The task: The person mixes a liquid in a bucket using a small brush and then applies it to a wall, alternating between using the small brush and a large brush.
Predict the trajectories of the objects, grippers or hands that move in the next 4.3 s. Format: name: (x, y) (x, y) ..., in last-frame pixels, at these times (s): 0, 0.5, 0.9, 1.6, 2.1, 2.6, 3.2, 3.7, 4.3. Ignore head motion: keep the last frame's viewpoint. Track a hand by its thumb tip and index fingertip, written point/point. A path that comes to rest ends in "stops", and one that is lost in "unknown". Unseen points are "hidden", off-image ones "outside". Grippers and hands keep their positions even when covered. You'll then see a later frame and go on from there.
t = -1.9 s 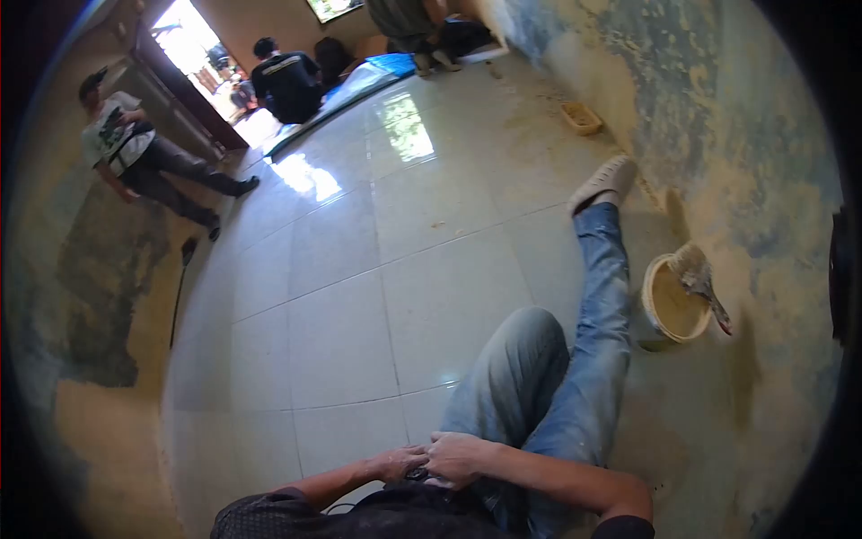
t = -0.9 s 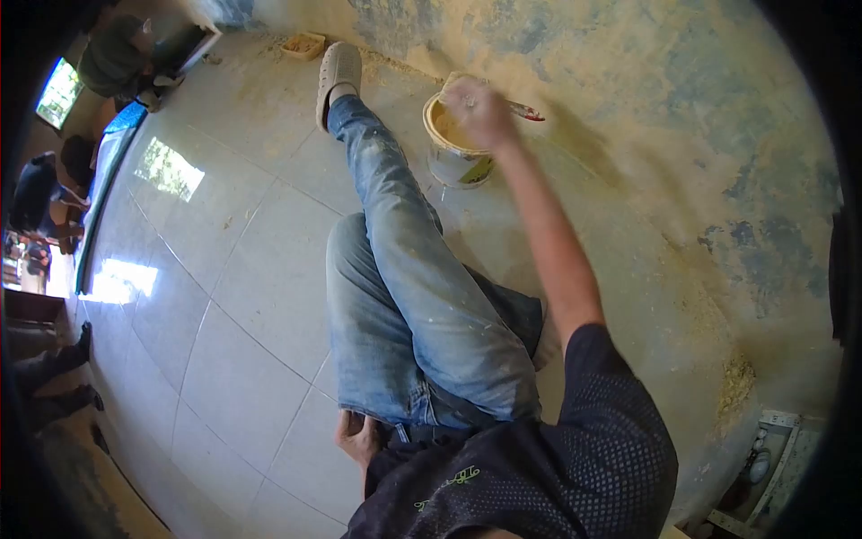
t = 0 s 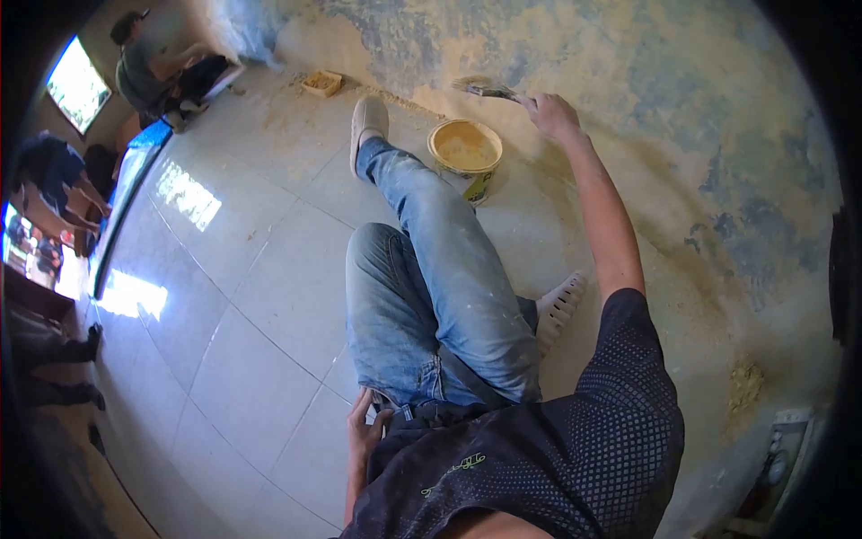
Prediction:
large wide paintbrush: (490, 90) (505, 79) (510, 106) (509, 119) (482, 132) (490, 125) (362, 98) (363, 95) (419, 93)
white paint bucket: (465, 156) (465, 156) (465, 156) (465, 156) (465, 182) (472, 202) stops
small thin paintbrush: hidden hidden hidden (444, 163) (444, 163) (444, 163) hidden hidden (484, 190)
left hand: (393, 410)/(378, 391) (385, 402)/(378, 394) (427, 176)/(422, 175) (437, 118)/(418, 129) (439, 135)/(429, 151) (458, 149)/(443, 160) (383, 95)/(392, 100) (378, 95)/(384, 104) (430, 106)/(426, 120)
right hand: (518, 96)/(534, 104) (536, 79)/(556, 87) (527, 124)/(531, 127) (521, 146)/(518, 159) (516, 148)/(508, 164) (513, 141)/(520, 158) (456, 198)/(457, 200) (455, 215)/(454, 216) (498, 177)/(496, 175)

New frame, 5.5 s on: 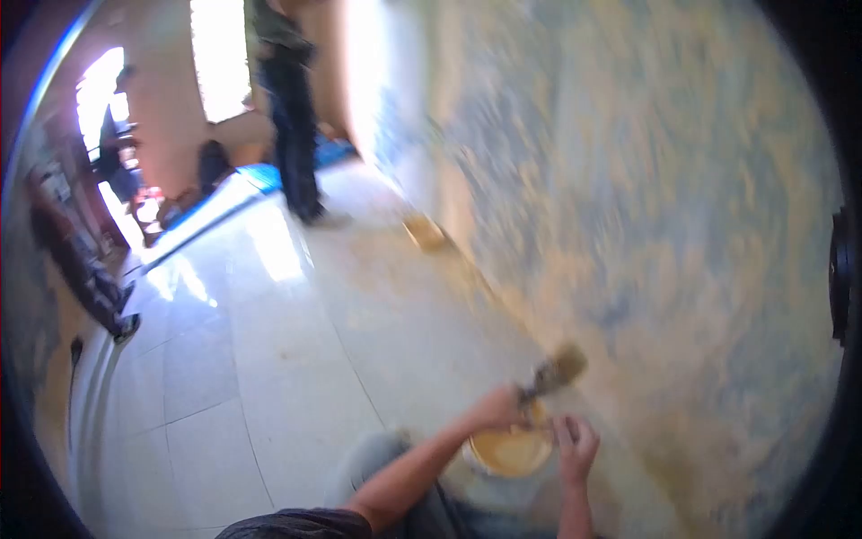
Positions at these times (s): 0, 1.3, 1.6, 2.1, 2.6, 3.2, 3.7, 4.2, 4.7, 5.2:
large wide paintbrush: (550, 376) (540, 364) (539, 354) (520, 343) (510, 337) (516, 347) (522, 350) (529, 356) (534, 360) (546, 359)
small thin paintbrush: (536, 427) (528, 412) (532, 405) (526, 392) (517, 392) (519, 403) (523, 401) (524, 408) (521, 411) (534, 406)
left hand: (534, 423)/(520, 410) (522, 422)/(514, 401) (524, 416)/(515, 396) (512, 399)/(506, 380) (518, 394)/(494, 387) (518, 405)/(501, 398) (520, 404)/(503, 394) (519, 415)/(507, 400) (524, 417)/(512, 400) (529, 412)/(528, 388)
right hand: (559, 419)/(558, 417) (532, 439)/(530, 438) (523, 453)/(520, 446) (497, 437)/(504, 432) (602, 361)/(559, 371) (557, 401)/(555, 416) (506, 452)/(521, 453) (532, 428)/(544, 440) (536, 432)/(548, 451) (556, 417)/(559, 409)

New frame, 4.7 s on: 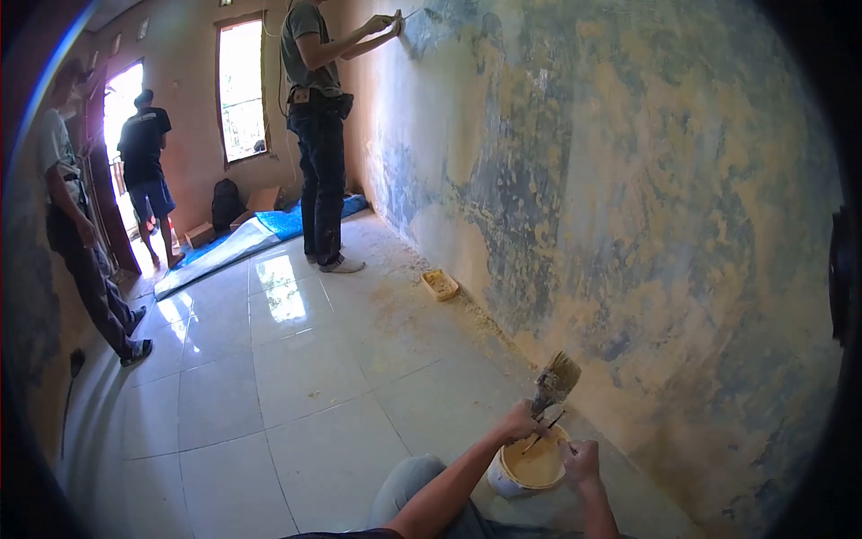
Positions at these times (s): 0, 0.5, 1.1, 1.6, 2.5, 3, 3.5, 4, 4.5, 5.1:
large wide paintbrush: (552, 385) (560, 386) (570, 399) (564, 396) (517, 361) (523, 363) (523, 364) (517, 358) (509, 353) (544, 395)
small thin paintbrush: (541, 433) (549, 430) (547, 443) (560, 443) hidden hidden hidden hidden hidden (567, 447)
left hand: (547, 434)/(535, 421) (550, 431)/(545, 413) (547, 444)/(545, 422) (544, 439)/(543, 425) (522, 380)/(515, 383) (530, 387)/(523, 398) (529, 388)/(523, 395) (525, 385)/(520, 388) (519, 382)/(513, 381) (529, 415)/(520, 415)
right hand: (560, 442)/(571, 459) (575, 431)/(576, 424) (571, 432)/(572, 430) (573, 429)/(572, 437) (546, 445)/(550, 442) (545, 445)/(553, 439) (543, 443)/(549, 436) (538, 444)/(545, 436) (544, 445)/(543, 442) (576, 449)/(577, 449)

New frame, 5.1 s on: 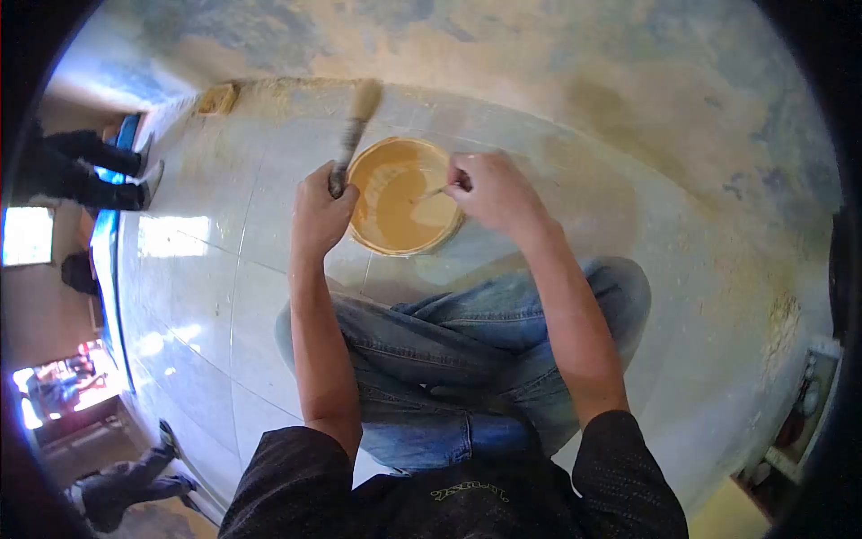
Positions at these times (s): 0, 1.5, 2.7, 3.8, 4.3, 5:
large wide paintbrush: (353, 137) (357, 147) (358, 161) (371, 155) (359, 152) (361, 152)
small thin paintbrush: (438, 191) (399, 211) hidden hidden hidden hidden
left hand: (349, 181)/(341, 188) (342, 195)/(331, 186) (358, 210)/(340, 189) (360, 205)/(351, 195) (341, 197)/(331, 182) (343, 197)/(330, 185)
right hand: (453, 186)/(456, 184) (415, 210)/(416, 208) (440, 223)/(444, 214) (437, 240)/(436, 235) (432, 242)/(423, 238) (427, 228)/(425, 223)

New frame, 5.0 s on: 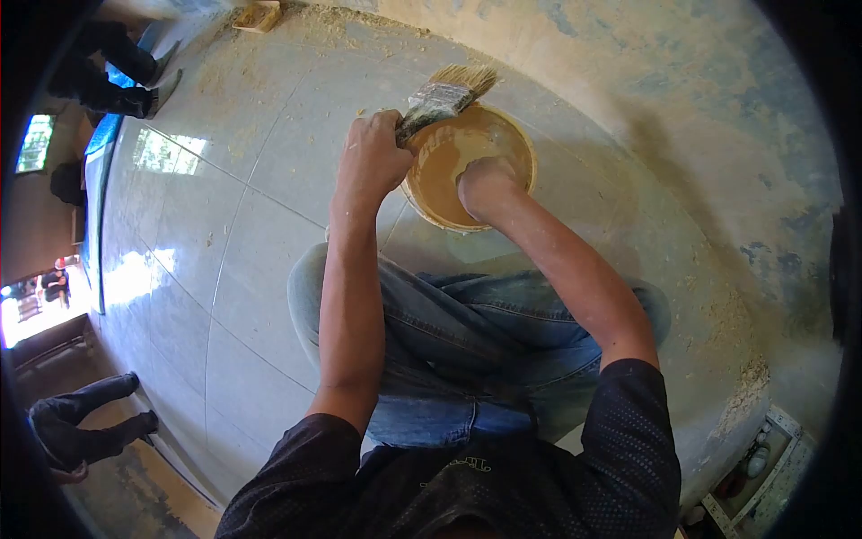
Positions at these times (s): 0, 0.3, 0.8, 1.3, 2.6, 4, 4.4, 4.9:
large wide paintbrush: (442, 101) (441, 102) (440, 100) (449, 79) (442, 80) stops
small thin paintbrush: hidden hidden (531, 167) (574, 161) (724, 118) (766, 161) (771, 169) (771, 177)
left hand: (409, 142)/(396, 126) (399, 148)/(398, 130) (396, 145)/(398, 130) (440, 136)/(424, 128) (446, 137)/(424, 138) stops
right hand: (481, 199)/(477, 193) (484, 191)/(482, 187) (572, 174)/(579, 189) (610, 170)/(600, 177) (725, 159)/(713, 163) (751, 190)/(754, 188) (754, 191)/(757, 191) (754, 200)/(757, 201)

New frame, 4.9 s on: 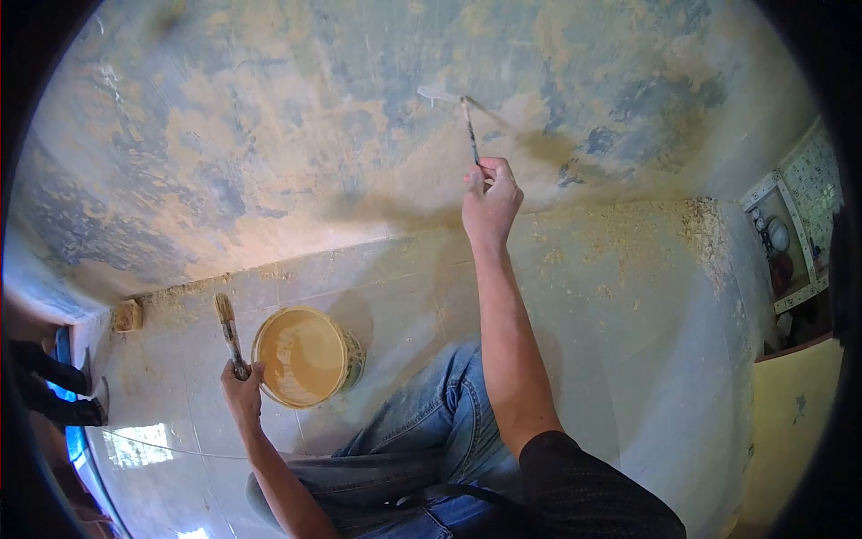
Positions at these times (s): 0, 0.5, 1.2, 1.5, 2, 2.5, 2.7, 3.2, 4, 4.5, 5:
small thin paintbrush: (470, 132) (471, 133) (470, 145) (447, 147) (449, 127) (452, 153) (454, 143) (463, 140) (449, 164) (458, 161) (455, 179)
right hand: (477, 170)/(480, 166) (473, 165)/(475, 159) (469, 175)/(471, 168) (460, 179)/(460, 171) (460, 171)/(461, 163) (470, 175)/(469, 169) (471, 175)/(470, 168) (478, 171)/(474, 162) (463, 181)/(456, 175) (470, 178)/(464, 173) (467, 182)/(463, 178)

